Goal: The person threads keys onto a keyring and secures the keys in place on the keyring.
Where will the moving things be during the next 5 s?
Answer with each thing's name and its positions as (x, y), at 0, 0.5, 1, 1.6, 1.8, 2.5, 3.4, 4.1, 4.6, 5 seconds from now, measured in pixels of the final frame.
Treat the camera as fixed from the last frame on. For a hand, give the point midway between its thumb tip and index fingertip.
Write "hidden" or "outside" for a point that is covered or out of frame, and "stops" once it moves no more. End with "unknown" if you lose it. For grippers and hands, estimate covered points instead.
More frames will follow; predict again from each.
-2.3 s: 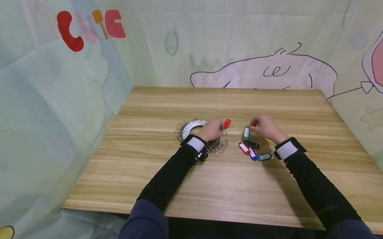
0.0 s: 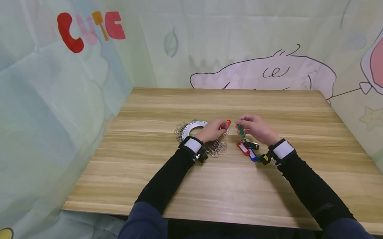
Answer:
key with green tag: (242, 131) (234, 137) (232, 137) (230, 138) stops
right hand: (229, 122) (217, 132) (217, 131) (216, 131) (217, 131) (216, 132) (217, 133) (217, 130) stops

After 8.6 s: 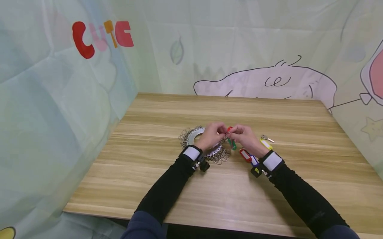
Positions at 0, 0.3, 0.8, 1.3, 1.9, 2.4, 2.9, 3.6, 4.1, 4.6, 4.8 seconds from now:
key with green tag: (232, 143) (233, 143) (234, 144) (233, 144) (234, 144) (234, 144) (233, 143) (236, 143) (237, 138) (237, 135) (238, 135)
left hand: (219, 134) (218, 135) (218, 134) (218, 135) (218, 135) (219, 135) (219, 135) (216, 133) (218, 133) (218, 133) (219, 142)
right hand: (221, 135) (220, 135) (220, 135) (221, 135) (221, 136) (221, 135) (221, 135) (224, 135) (228, 130) stops

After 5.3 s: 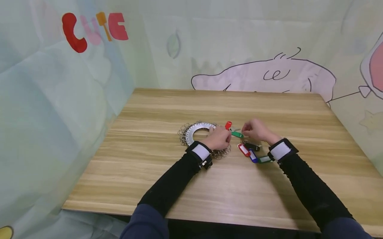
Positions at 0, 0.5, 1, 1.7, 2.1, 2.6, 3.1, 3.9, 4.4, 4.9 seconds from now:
key with black tag: (252, 147) (252, 146) (245, 142) (246, 139) (247, 140) (239, 142) (237, 141) (236, 144) (230, 139) (230, 132)
left hand: (220, 144) (221, 136) stops
right hand: (235, 133) (236, 139) (237, 133) (238, 127) (233, 130) (228, 133) (226, 130) (223, 135) (225, 131) (227, 128)

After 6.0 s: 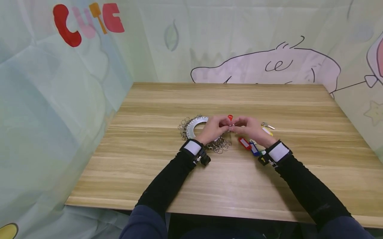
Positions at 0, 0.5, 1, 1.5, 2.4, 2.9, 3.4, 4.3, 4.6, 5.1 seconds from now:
key with black tag: (231, 127) (231, 128) (238, 134) (236, 137) (235, 137) stops

